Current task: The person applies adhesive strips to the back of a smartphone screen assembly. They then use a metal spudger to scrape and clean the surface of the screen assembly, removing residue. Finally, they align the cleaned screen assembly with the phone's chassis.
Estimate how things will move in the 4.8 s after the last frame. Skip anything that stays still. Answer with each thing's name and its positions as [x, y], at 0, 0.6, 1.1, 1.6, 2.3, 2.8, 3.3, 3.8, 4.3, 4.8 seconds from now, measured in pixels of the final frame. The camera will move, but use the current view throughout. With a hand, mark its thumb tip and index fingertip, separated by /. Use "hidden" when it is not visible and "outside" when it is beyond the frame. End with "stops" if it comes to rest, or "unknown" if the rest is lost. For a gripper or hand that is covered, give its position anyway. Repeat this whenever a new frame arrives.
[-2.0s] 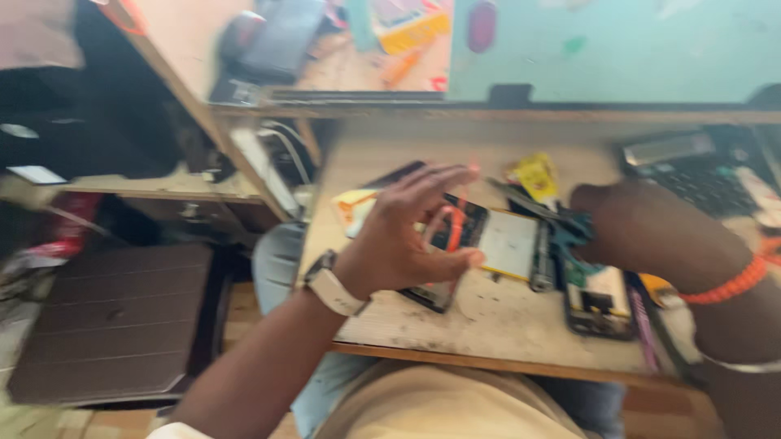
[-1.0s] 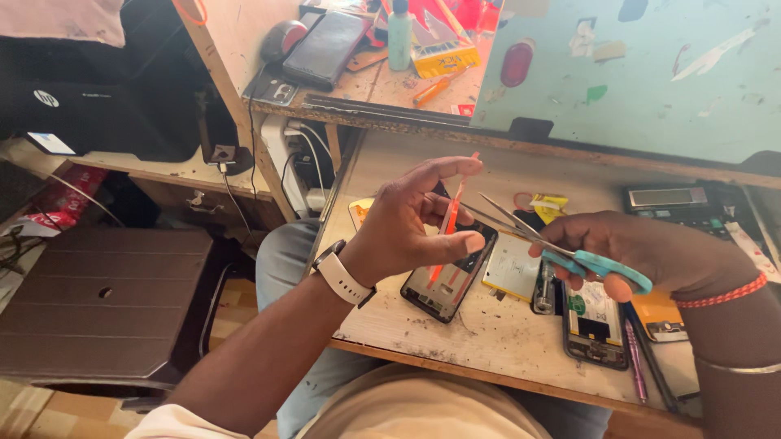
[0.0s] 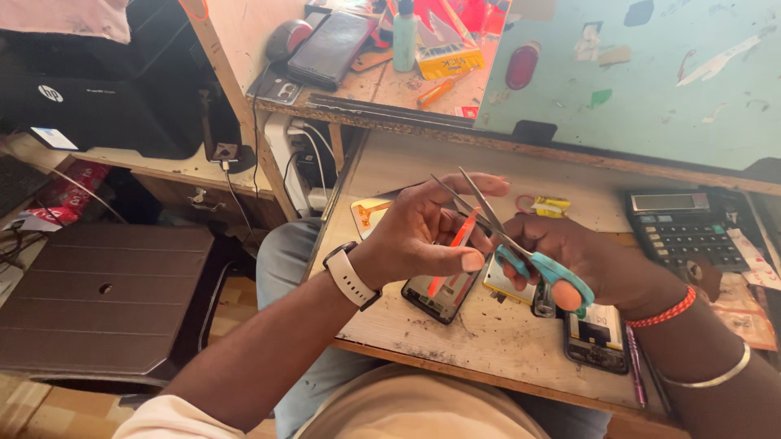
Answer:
teal-handled scissors: [512, 248] [512, 250] [512, 252] [565, 252] [608, 250] [627, 270] [607, 249] stops
roll of thin red adhesive tape: [454, 248] [453, 252] [457, 255] [446, 236] [434, 236] [440, 250] [446, 260] [458, 275] [385, 266] [366, 268]
short strip of red adhesive tape: hidden hidden hidden [484, 158] [479, 167] [494, 189] [512, 205] [528, 229] [506, 233] [445, 265]
left hand: [479, 261]/[496, 187] [479, 262]/[501, 183] [485, 274]/[507, 195] [469, 251]/[483, 167] [459, 232]/[479, 168] [468, 247]/[495, 191] [465, 272]/[503, 212] [471, 303]/[510, 245] [408, 296]/[381, 238] [425, 300]/[410, 242]
right hand: [542, 299]/[494, 254] [510, 285]/[501, 272] [515, 297]/[499, 283] [556, 290]/[545, 228] [597, 244]/[595, 237] [619, 267]/[623, 254] [590, 214]/[589, 213] [547, 224]/[539, 233] [532, 231]/[523, 233] [462, 254]/[461, 264]

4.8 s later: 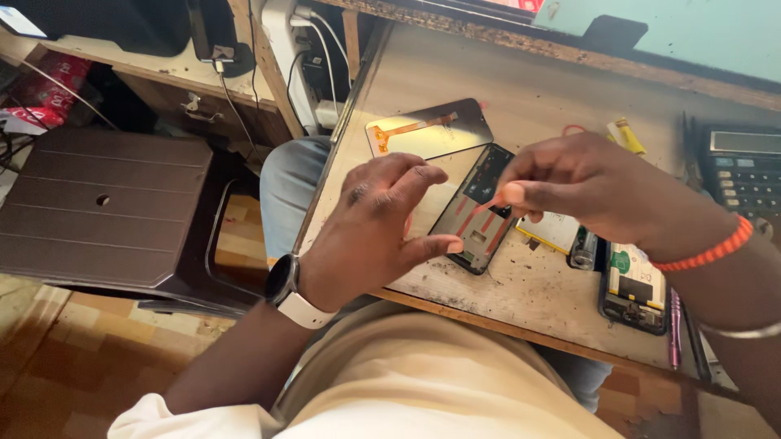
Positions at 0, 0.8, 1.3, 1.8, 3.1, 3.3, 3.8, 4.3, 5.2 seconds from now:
roll of thin red adhesive tape: [386, 207] [341, 207] stops
short strip of red adhesive tape: [483, 207] [455, 220] [453, 214] [453, 212] [442, 220] [442, 218] [444, 217] [444, 221] [451, 211]
left hand: [458, 252]/[442, 179] [440, 276]/[438, 214] [440, 291]/[447, 241] [442, 288]/[440, 239] [433, 256]/[425, 224] [435, 259]/[426, 229] [436, 261]/[426, 228] [437, 272]/[433, 230] [444, 274]/[435, 238]
right hand: [509, 196]/[503, 205] [465, 209]/[473, 203] [468, 198]/[472, 197] [465, 198]/[472, 199] [456, 213]/[479, 210] [452, 212]/[471, 210] [461, 198]/[476, 189] [456, 207]/[470, 202] [464, 196]/[474, 184]

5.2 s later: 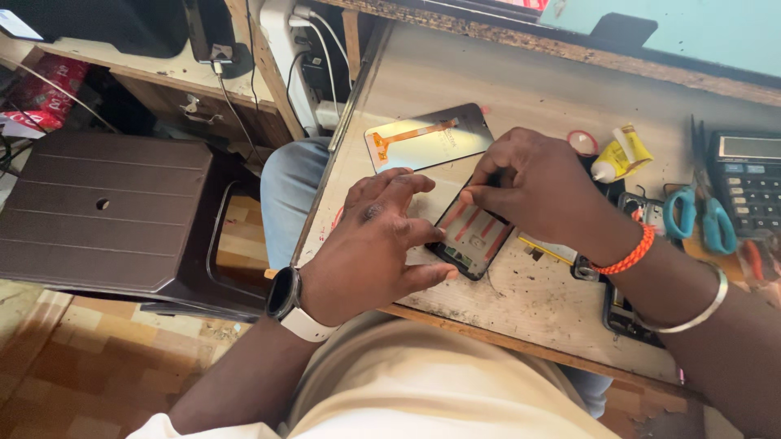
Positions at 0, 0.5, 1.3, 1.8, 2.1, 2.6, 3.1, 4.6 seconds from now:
black phone frame with red adhesive strips: [481, 217] [481, 217] [481, 217] [481, 217] [481, 217] [481, 217] [496, 214] [521, 138]
left hand: [447, 281]/[437, 244] [447, 283]/[438, 246] [449, 281]/[437, 246] [453, 283]/[438, 245] [450, 278]/[440, 241] [455, 278]/[435, 249] [503, 227]/[460, 153] [547, 95]/[540, 93]
right hand: [467, 198]/[477, 187] [466, 198]/[479, 188] [468, 198]/[476, 186] [467, 198]/[478, 187] [474, 189]/[513, 175] [525, 143]/[528, 129] [569, 172]/[583, 136] outside

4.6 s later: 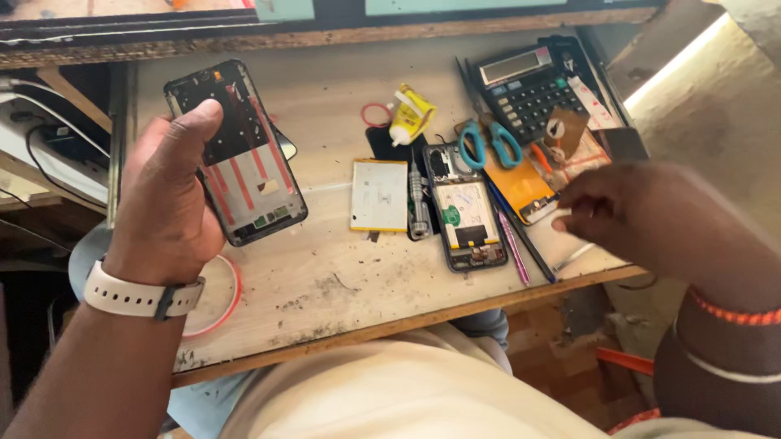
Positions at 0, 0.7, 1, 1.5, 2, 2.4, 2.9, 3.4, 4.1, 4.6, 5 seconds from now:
black phone frame with red adhesive strips: [236, 152] [217, 168] [239, 172] [252, 182] [255, 188] [273, 205] [263, 192] [262, 208] [245, 185] stops
silver metal craft knife: [576, 255] [576, 255] [541, 245] [243, 65] [237, 156] [226, 142] [252, 159] [272, 114] [162, 273] [147, 282] [151, 282]
left hand: [205, 111]/[233, 104] [193, 129]/[202, 122] [172, 131]/[205, 127] [222, 164]/[231, 139] [252, 169]/[268, 163] [262, 173]/[269, 182] [257, 175]/[249, 177] [224, 167]/[233, 120] [152, 126]/[173, 112] [150, 123]/[182, 117] [146, 120]/[190, 122]
right hand: [564, 222]/[573, 205] [580, 244]/[562, 228] [546, 200]/[539, 197] [360, 95]/[361, 62] [319, 159]/[317, 140] [342, 117]/[336, 96] [353, 133]/[357, 132] [340, 126]/[329, 115] [305, 223]/[289, 201] [300, 223]/[284, 206] [307, 218]/[285, 202]

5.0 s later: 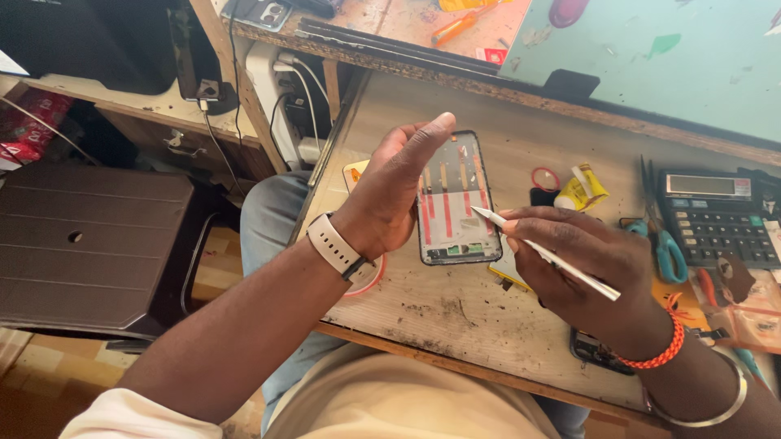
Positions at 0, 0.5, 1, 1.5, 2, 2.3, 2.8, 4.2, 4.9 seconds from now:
black phone frame with red adhesive strips: [455, 196] [454, 195] [455, 194] [455, 193] [454, 192] [453, 193] [454, 193] [477, 219] [473, 228]
silver metal craft knife: [547, 254] [547, 255] [546, 250] [550, 250] [551, 251] [542, 254] [557, 259] [610, 194] [597, 192]
left hand: [440, 120]/[443, 128] [445, 123]/[435, 121] [445, 122]/[434, 121] [444, 124]/[431, 119] [442, 122]/[431, 118] [442, 122]/[433, 122] [444, 125]/[430, 116] [492, 206]/[485, 130] [492, 211]/[492, 140]
right hand: [515, 246]/[512, 225] [509, 248]/[507, 227] [513, 246]/[509, 219] [513, 242]/[513, 224] [515, 246]/[511, 219] [516, 245]/[510, 216] [514, 247]/[513, 222] [581, 190]/[565, 180] [578, 187]/[559, 177]

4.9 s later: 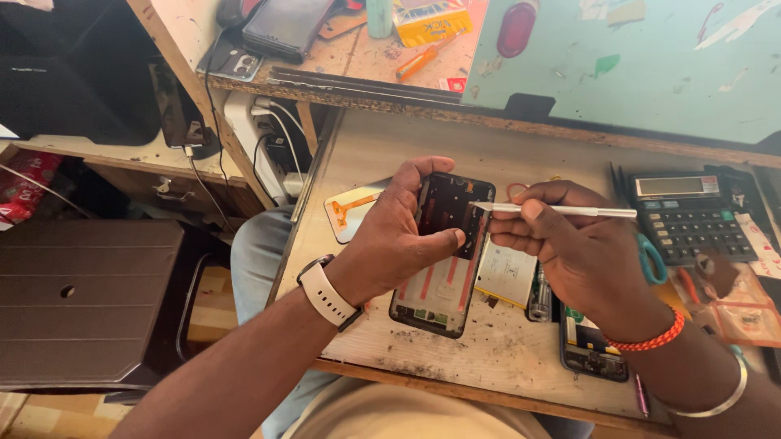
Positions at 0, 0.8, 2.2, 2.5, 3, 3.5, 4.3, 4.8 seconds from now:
right hand: [538, 206]/[520, 197] [538, 207]/[520, 195] [537, 209]/[518, 196] [540, 206]/[521, 195] [538, 210]/[518, 195] [532, 214]/[516, 198] [532, 218]/[517, 200] [530, 220]/[516, 203]

